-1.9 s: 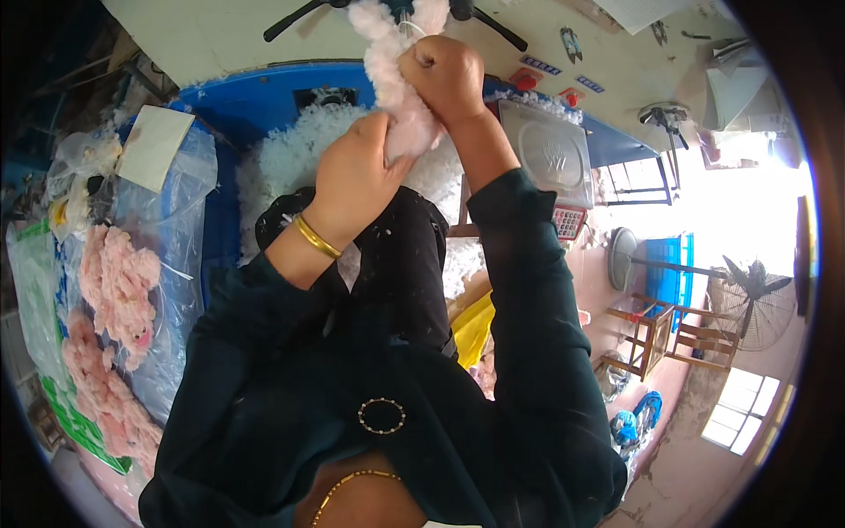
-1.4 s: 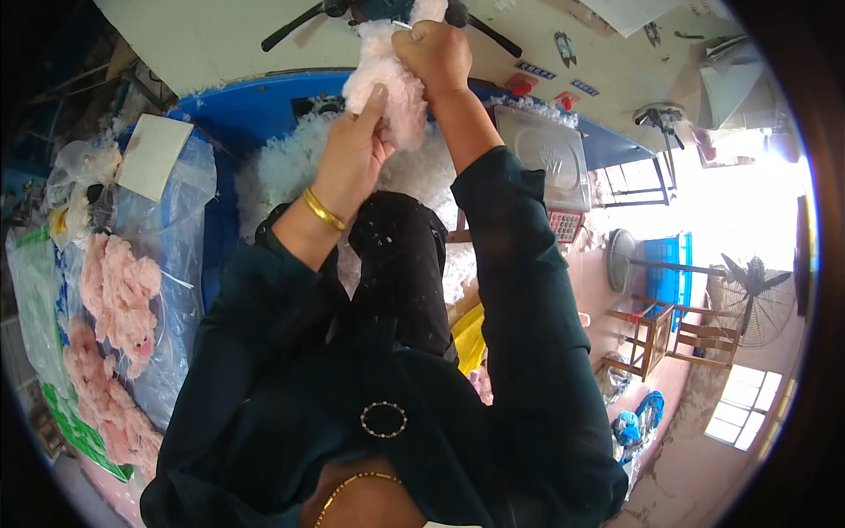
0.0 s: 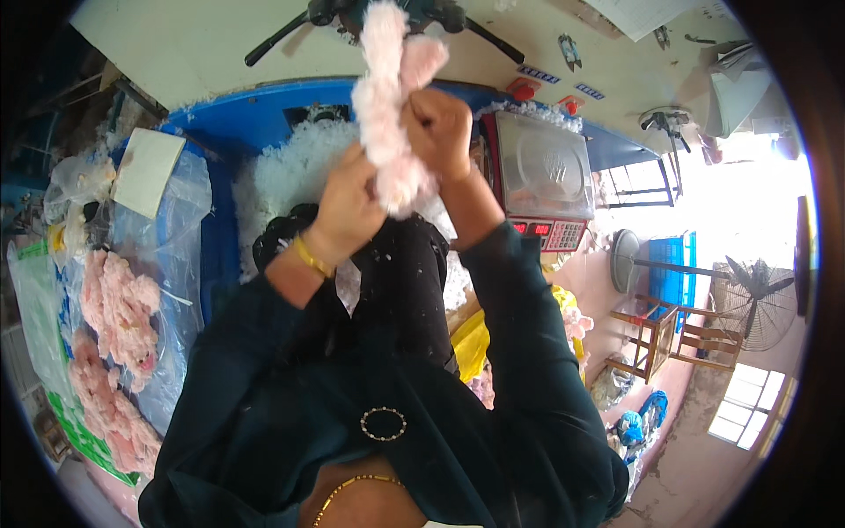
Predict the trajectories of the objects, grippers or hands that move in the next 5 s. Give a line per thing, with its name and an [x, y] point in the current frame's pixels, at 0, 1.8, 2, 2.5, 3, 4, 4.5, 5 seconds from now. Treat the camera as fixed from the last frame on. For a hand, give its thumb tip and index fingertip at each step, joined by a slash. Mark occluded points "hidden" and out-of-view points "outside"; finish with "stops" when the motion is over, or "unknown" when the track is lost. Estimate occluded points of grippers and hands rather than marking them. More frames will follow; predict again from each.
pink plush bunny: [387, 121] [417, 116] [422, 118] [449, 181] hidden hidden hidden hidden
pink plush bunny: hidden hidden hidden [121, 356] [110, 332] [355, 253] [377, 258] [392, 240]
left hand: [397, 175]/[404, 151] [423, 163]/[394, 122] [424, 137]/[398, 103] [209, 227]/[185, 219] [137, 323]/[132, 321] [346, 279]/[358, 234] [279, 236]/[294, 209] [311, 227]/[313, 205]
right hand: [400, 111]/[411, 122] [393, 184]/[421, 112] [399, 141]/[415, 95] [454, 193]/[471, 151] [490, 272]/[489, 250] [362, 282]/[356, 223] [354, 288]/[344, 257] [380, 272]/[367, 258]

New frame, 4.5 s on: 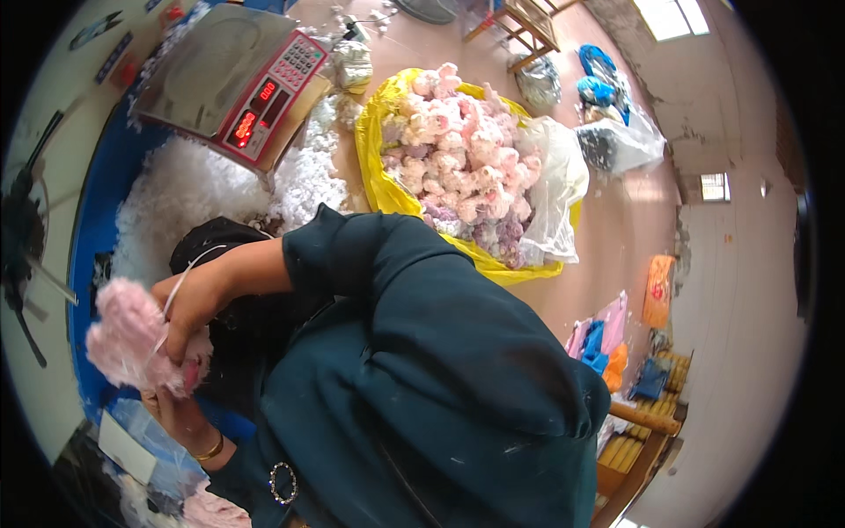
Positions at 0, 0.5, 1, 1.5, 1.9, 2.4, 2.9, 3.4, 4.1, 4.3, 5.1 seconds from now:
pink plush bunny: [152, 343] [124, 343] [57, 302] [48, 307] [60, 318] [56, 301] [65, 301] [56, 287] [62, 308] [63, 342] [116, 353]
left hand: [155, 387]/[144, 360] [146, 364]/[135, 351] [88, 290]/[79, 281] [52, 290]/[67, 264] [105, 297]/[88, 288] [115, 284]/[96, 289] [114, 267]/[87, 272] [103, 261]/[85, 266] [118, 280]/[87, 302] [99, 313]/[95, 303] [109, 302]/[122, 268]
right hand: [177, 370]/[163, 356] [155, 354]/[153, 350] [94, 278]/[81, 257] [34, 235]/[49, 211] [61, 263]/[67, 256] [57, 256]/[59, 240] [53, 249]/[54, 233] [40, 244]/[44, 233] [47, 253]/[59, 232] [64, 283]/[75, 266] [158, 328]/[150, 304]

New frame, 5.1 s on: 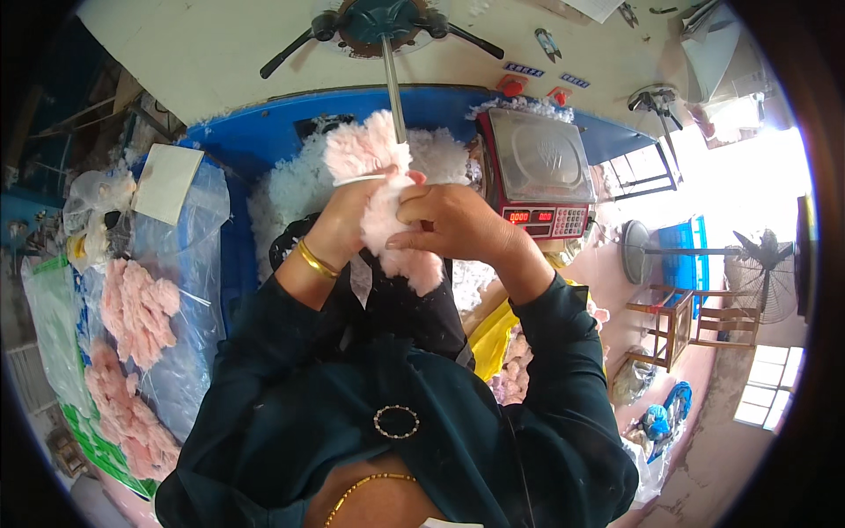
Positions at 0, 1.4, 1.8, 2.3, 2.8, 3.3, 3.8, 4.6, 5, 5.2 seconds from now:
pink plush bunny: [384, 205] [375, 140] [379, 117] [374, 99] [381, 114] [377, 87] [378, 139] [374, 118] [395, 125] [405, 127]
left hand: [384, 169]/[413, 174] [366, 154]/[386, 146] [404, 160]/[404, 149] [382, 125]/[385, 116] [398, 159]/[400, 143] [374, 142]/[379, 134] [375, 170]/[383, 140] [401, 143]/[399, 128] [418, 164]/[389, 123] [407, 174]/[385, 120]
right hand: [399, 237]/[412, 221] [387, 102]/[409, 112] [388, 80]/[401, 87] [385, 76]/[405, 91] [400, 104]/[417, 113] [388, 86]/[407, 96] [389, 112]/[404, 124] [396, 177]/[400, 112] [388, 180]/[401, 121] [389, 165]/[407, 116]

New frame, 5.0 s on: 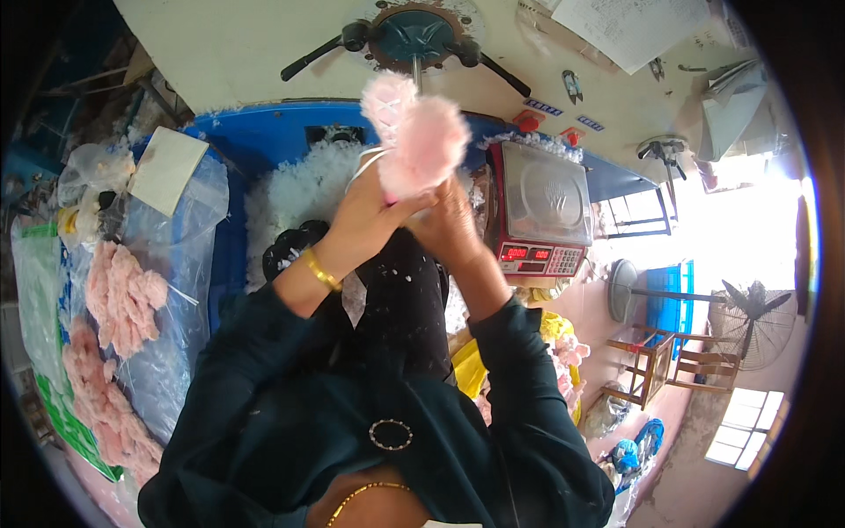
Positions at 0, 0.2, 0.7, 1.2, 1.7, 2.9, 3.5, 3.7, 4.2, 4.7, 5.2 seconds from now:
pink plush bunny: [412, 152] [423, 157] [415, 148] [513, 252] hidden hidden hidden hidden hidden hidden hidden
pink plush bunny: hidden hidden hidden [115, 297] [152, 220] [388, 247] [416, 194] [416, 150] [403, 127] [425, 147] [431, 155]
left hand: [430, 196]/[406, 149] [420, 207]/[405, 147] [405, 182]/[378, 141] [147, 264]/[127, 255] [157, 247]/[153, 233] [377, 262]/[382, 232] [378, 211]/[393, 192] [385, 168]/[392, 152] [389, 106]/[406, 116] [398, 184]/[393, 159] [409, 177]/[402, 155]
right hand: [397, 206]/[419, 148] [402, 193]/[426, 144] [409, 169]/[412, 141] [509, 292]/[521, 266] [369, 286]/[359, 272] [393, 284]/[374, 230] [420, 235]/[420, 217] [426, 186]/[434, 174] [423, 87]/[443, 86] [415, 155]/[424, 152] [433, 135]/[438, 125]

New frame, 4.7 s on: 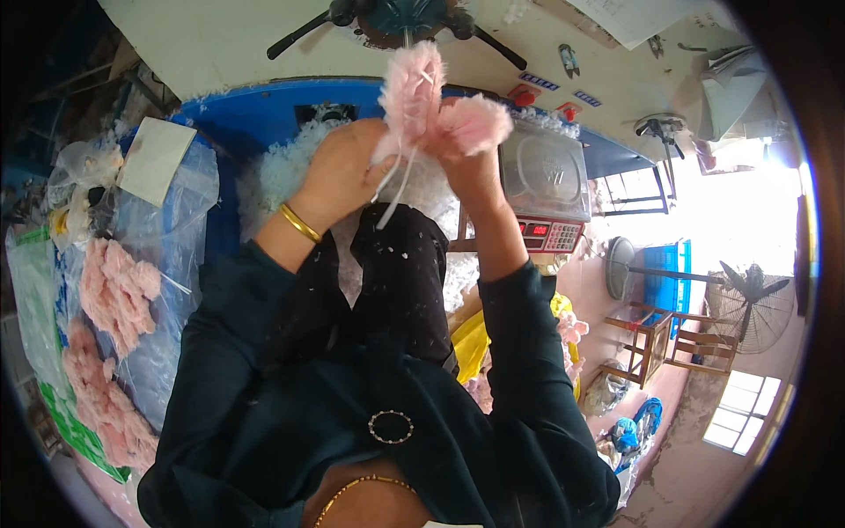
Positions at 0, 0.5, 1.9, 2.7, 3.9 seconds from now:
pink plush bunny: [422, 121] [428, 130] [397, 160] [397, 107] [390, 109]
left hand: [394, 160]/[388, 134] [406, 152]/[398, 130] [377, 160]/[393, 152] [402, 185]/[393, 153] [398, 152]/[399, 121]
right hand: [412, 129]/[421, 126] [430, 109]/[435, 98] [408, 171]/[399, 180] [403, 84]/[421, 93] [398, 88]/[413, 100]

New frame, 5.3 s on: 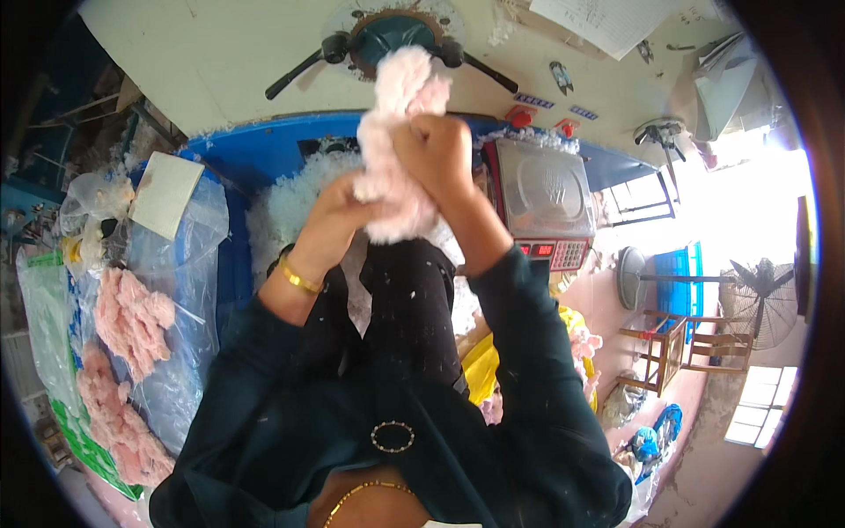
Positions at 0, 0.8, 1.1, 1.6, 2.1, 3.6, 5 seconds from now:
pink plush bunny: [392, 152] [386, 146] [403, 137] [408, 128] [423, 189] hidden hidden
pink plush bunny: hidden hidden hidden hidden [125, 327] [123, 320] [384, 262]
left hand: [385, 198]/[389, 172] [399, 168]/[403, 153] [435, 187]/[410, 152] [402, 134]/[382, 105] [270, 245]/[252, 227] [148, 312]/[142, 293] [374, 274]/[385, 244]
right hand: [394, 128]/[412, 141] [394, 202]/[404, 149] [407, 200]/[421, 141] [399, 113]/[400, 101] [432, 191]/[441, 160] [358, 305]/[346, 286] [395, 281]/[378, 237]

